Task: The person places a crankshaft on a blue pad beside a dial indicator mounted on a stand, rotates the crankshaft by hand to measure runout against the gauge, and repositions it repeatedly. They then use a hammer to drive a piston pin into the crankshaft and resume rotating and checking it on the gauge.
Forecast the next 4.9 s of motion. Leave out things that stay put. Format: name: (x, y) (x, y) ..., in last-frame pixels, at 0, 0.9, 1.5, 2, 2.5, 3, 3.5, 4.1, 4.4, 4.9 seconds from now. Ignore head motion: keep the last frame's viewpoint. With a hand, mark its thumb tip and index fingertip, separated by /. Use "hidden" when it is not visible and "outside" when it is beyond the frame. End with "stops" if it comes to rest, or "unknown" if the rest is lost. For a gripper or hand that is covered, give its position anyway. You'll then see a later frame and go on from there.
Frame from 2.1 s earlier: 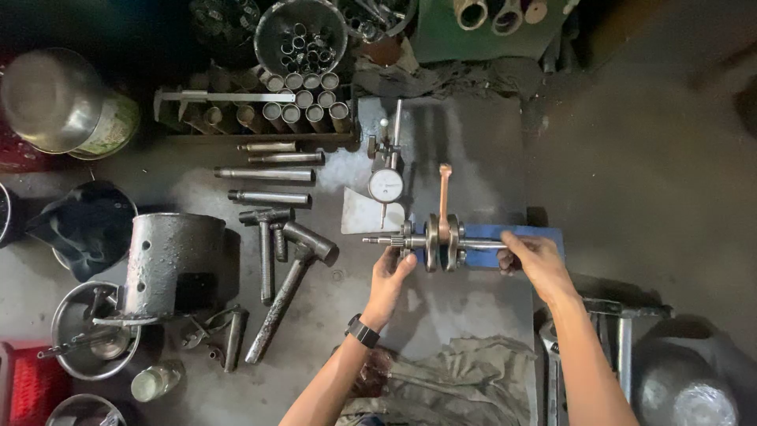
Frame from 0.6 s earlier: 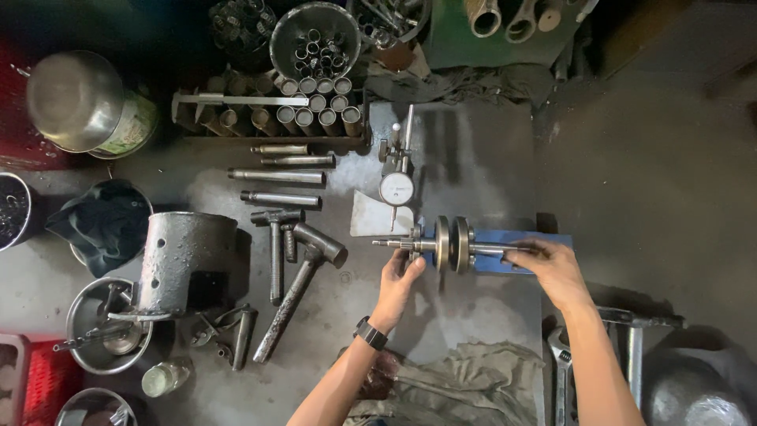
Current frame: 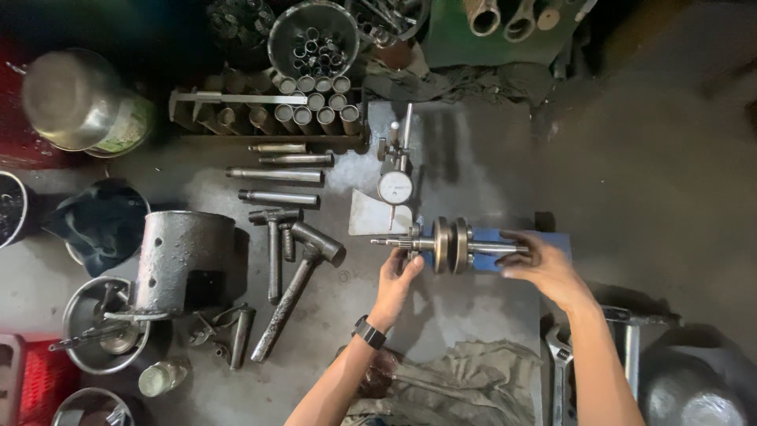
steel crankshaft with copper-colored connecting rod: (450, 245) (459, 246) (462, 249) (438, 241) (439, 243) (435, 240) (428, 245) (440, 249) stops
left hand: (419, 260)/(416, 242) (425, 263)/(415, 239) (426, 263)/(413, 236) (409, 257)/(403, 235) (410, 257)/(408, 243) (408, 257)/(405, 240) (401, 261)/(397, 240) (409, 266)/(406, 246) stops
right hand: (504, 273)/(499, 237) (490, 261)/(490, 241) (492, 258)/(495, 252) (524, 244)/(540, 254) (515, 249)/(527, 244) (501, 251)/(519, 247) (515, 260)/(512, 233) (498, 236)/(495, 253) (497, 248)/(495, 260) (498, 255)/(491, 238)

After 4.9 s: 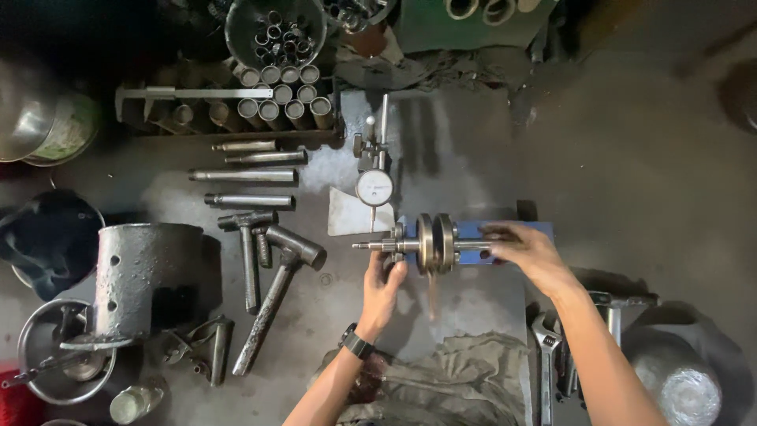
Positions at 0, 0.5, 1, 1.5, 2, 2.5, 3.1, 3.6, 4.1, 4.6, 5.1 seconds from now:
steel crankshaft with copper-colored connecting rod: (434, 244) (426, 238) (431, 237) (432, 239) (434, 238) (446, 249) (465, 253) (468, 259) stops
left hand: (403, 265)/(397, 245) (396, 262)/(386, 238) (406, 261)/(393, 234) (406, 262)/(394, 235) (394, 264)/(390, 242) (379, 188)/(357, 139) (381, 177)/(374, 137) (387, 181)/(375, 137) (383, 179)/(375, 139) stops
right hand: (493, 247)/(485, 230) (484, 238)/(483, 241) (495, 228)/(488, 242) (503, 222)/(493, 246) (505, 226)/(491, 230) (522, 229)/(503, 235) (537, 229)/(516, 241) (525, 251)/(519, 254) (523, 253)/(518, 250) (539, 244)/(523, 248) (529, 260)/(524, 245)

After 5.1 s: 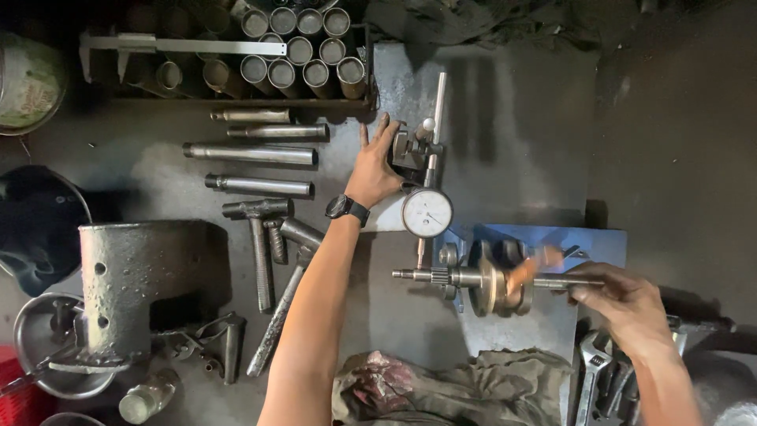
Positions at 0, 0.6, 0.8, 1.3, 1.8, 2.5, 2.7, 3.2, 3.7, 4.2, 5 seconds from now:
steel crankshaft with copper-colored connecting rod: (499, 279) (504, 279) (504, 282) (504, 280) (501, 278) (496, 278) (494, 278) (497, 282) (492, 279) (535, 321) (702, 331)
left hand: (403, 172)/(397, 123) (404, 172)/(399, 122) (402, 172)/(399, 123) (410, 178)/(398, 123) (408, 176)/(397, 122) (446, 315)/(432, 259) (456, 305)/(438, 257) (457, 305)/(440, 259) (433, 282)/(432, 269) (447, 271)/(476, 269) (692, 357)/(686, 291)
right hand: (576, 294)/(572, 273) (592, 274)/(582, 276) (581, 288)/(575, 272) (598, 277)/(572, 265) (578, 290)/(574, 274) (577, 278)/(566, 275) (568, 288)/(564, 275) (577, 287)/(565, 268) (561, 280)/(555, 268) (540, 407)/(618, 379) (680, 327)/(735, 324)

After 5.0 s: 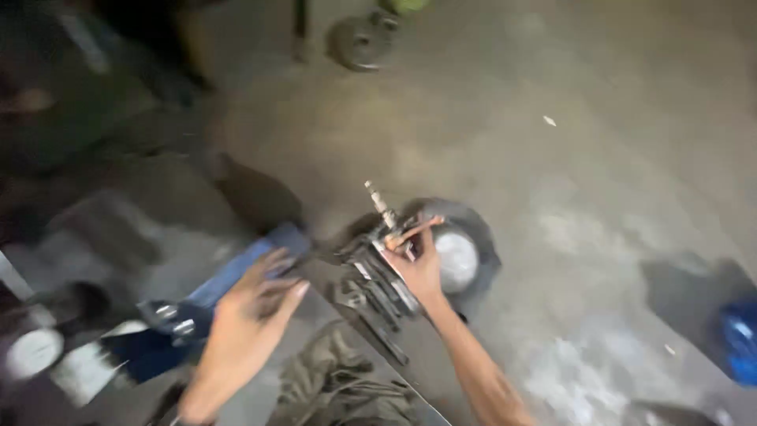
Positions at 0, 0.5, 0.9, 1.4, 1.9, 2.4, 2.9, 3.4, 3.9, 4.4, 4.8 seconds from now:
steel crankshaft with copper-colored connecting rod: (402, 243) (555, 209) (451, 261) (217, 373) (223, 346) (222, 342) (240, 336) stops
left hand: (300, 291)/(284, 255) (312, 306)/(308, 276) (327, 334)/(324, 315) outside/(159, 414) (193, 387)/(191, 385) (194, 389)/(174, 367) (200, 383)/(187, 363) (196, 384)/(184, 362) (203, 379)/(188, 361) (198, 382)/(191, 361) (195, 385)/(187, 362)
right hand: (389, 252)/(412, 223) (523, 219)/(567, 208) (436, 287)/(441, 259) (262, 352)/(265, 327) (249, 330)/(247, 313) (264, 303)/(261, 283) (294, 290)/(300, 296) (299, 280)/(307, 289) (294, 302)/(291, 288) (298, 289)/(301, 292) (303, 299)/(298, 285)

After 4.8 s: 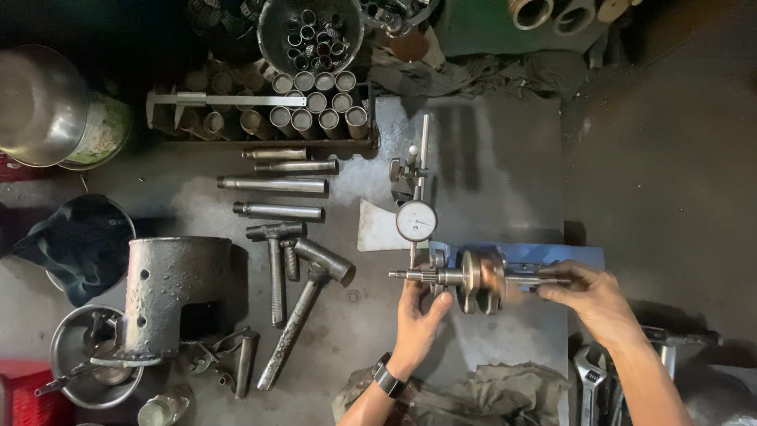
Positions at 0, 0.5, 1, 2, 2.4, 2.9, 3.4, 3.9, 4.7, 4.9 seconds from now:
steel crankshaft with copper-colored connecting rod: (481, 279) (483, 279) (480, 277) (484, 283) (482, 284) (482, 283) (476, 285) (507, 360) (485, 316) (474, 302)
left hand: (448, 297)/(432, 263) (447, 296)/(433, 266) (390, 221)/(370, 191) (407, 195)/(394, 157) (404, 196)/(396, 157) (406, 198)/(395, 160) (394, 194)/(387, 158) (362, 249)/(370, 240) (419, 320)/(423, 298) (420, 311)/(418, 297)
right hand: (544, 295)/(543, 276) (551, 272)/(543, 284) (556, 270)/(540, 263) (553, 270)/(544, 288) (542, 297)/(543, 281) (551, 278)/(537, 266) (485, 311)/(493, 259) (551, 350)/(541, 328) (554, 341)/(558, 311) (539, 319)/(540, 294)

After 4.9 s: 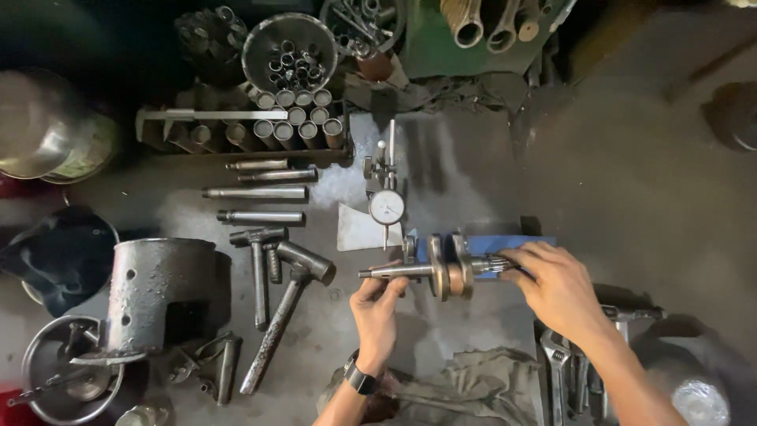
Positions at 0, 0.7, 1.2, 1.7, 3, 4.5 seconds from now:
left hand: (403, 281)/(401, 270) (396, 272)/(397, 266) (380, 211)/(357, 173) (387, 202)/(376, 167) stops
right hand: (505, 275)/(505, 254) (487, 270)/(486, 252) (505, 261)/(499, 272) (503, 268)/(501, 281) (509, 271)/(507, 274) (504, 274)/(502, 274)

